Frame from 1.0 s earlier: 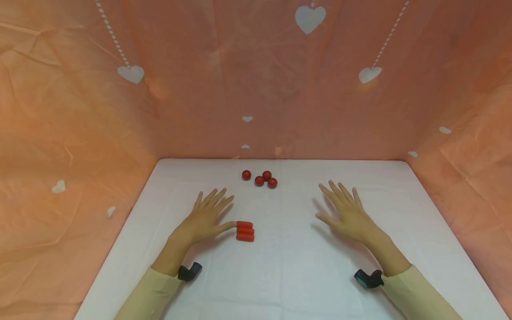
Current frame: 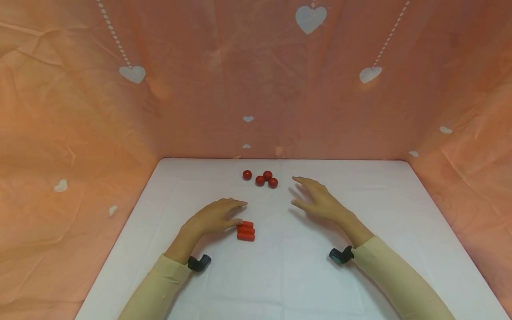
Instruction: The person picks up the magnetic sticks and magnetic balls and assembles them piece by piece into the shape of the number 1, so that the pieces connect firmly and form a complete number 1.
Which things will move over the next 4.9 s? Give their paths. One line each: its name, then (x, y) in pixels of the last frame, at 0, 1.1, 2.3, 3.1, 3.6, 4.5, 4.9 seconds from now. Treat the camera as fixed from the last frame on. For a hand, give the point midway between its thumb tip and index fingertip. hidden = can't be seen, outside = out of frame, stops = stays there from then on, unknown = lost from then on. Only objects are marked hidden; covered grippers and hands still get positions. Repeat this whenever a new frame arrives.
red magnetic stick: (246, 224) (246, 224) (246, 224) (250, 215) (256, 209) (262, 206) (264, 205)
red magnetic ball: (273, 183) (273, 183) (273, 183) (273, 184) (275, 183) (281, 186) (280, 191)
left hand: (240, 216) (239, 225) (239, 225) (245, 218) (251, 212) (257, 208) (261, 209)
right hand: (290, 190) (275, 182) (271, 183) (271, 184) (273, 184) (278, 187) (277, 191)

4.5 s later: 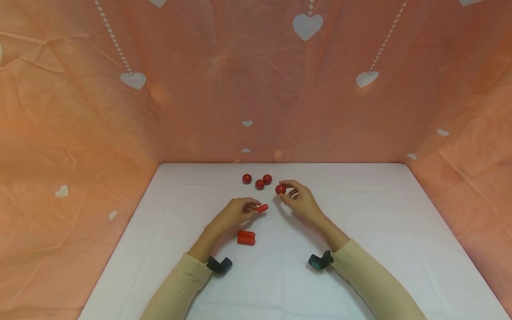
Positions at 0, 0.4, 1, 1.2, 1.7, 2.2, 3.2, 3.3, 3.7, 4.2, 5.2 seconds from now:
red magnetic stick: (262, 209) (264, 209) (269, 211) (270, 212) stops
red magnetic ball: (280, 189) (280, 194) (281, 197) stops
left hand: (257, 211) (260, 213) (265, 216) (266, 216) (267, 216) (268, 215) (264, 209) (263, 206) (258, 193) (257, 186) (258, 185)
right hand: (277, 190) (277, 195) (277, 198) stops

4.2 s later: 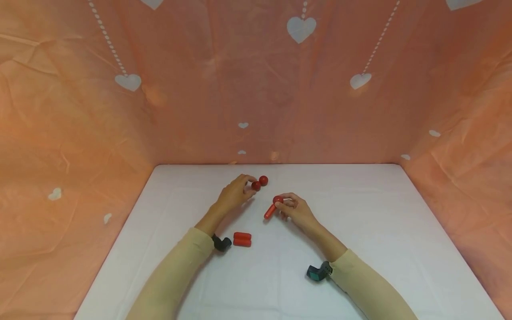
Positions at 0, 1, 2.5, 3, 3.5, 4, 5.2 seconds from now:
red magnetic ball: (256, 186) (255, 186) (255, 193) (254, 199) (255, 205) (256, 210) (261, 218)
left hand: (253, 187) (254, 186) (253, 193) (253, 199) (252, 208) (253, 213) (257, 221)

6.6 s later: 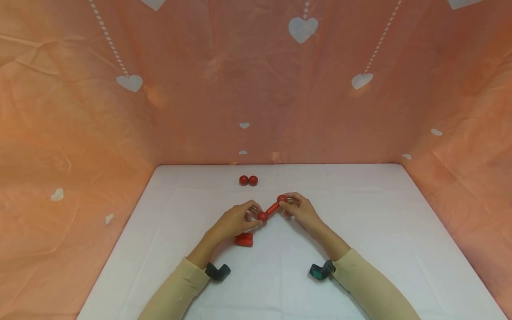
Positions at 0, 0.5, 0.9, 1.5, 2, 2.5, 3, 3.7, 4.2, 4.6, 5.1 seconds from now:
right hand: (277, 201) (278, 201) (277, 202) (276, 201) (270, 208) (266, 213) (264, 216) (264, 219) (263, 220) (265, 220) (268, 218)

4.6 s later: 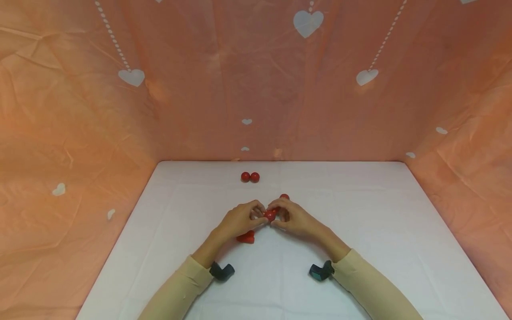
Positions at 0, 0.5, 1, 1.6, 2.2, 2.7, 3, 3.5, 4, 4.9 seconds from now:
red magnetic stick: (248, 234) (248, 234) (248, 234) (248, 234) (248, 234) (247, 234) (248, 232) (253, 226) (257, 219) (262, 218)
left hand: (263, 218) (260, 218) (253, 222) (247, 231) (245, 233) (244, 233) (245, 233) (250, 228) (255, 221) (260, 220)

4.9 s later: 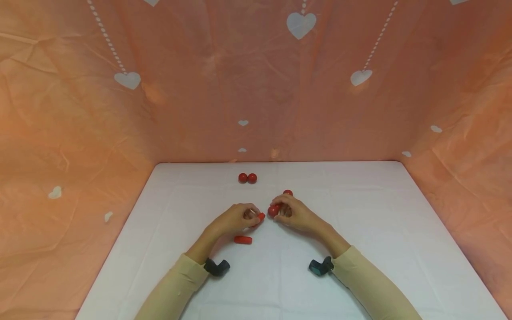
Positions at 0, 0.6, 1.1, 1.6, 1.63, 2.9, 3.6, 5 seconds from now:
left hand: (257, 220) (260, 222) (263, 222) (263, 221) (263, 221) (257, 211) (250, 191) (249, 177)

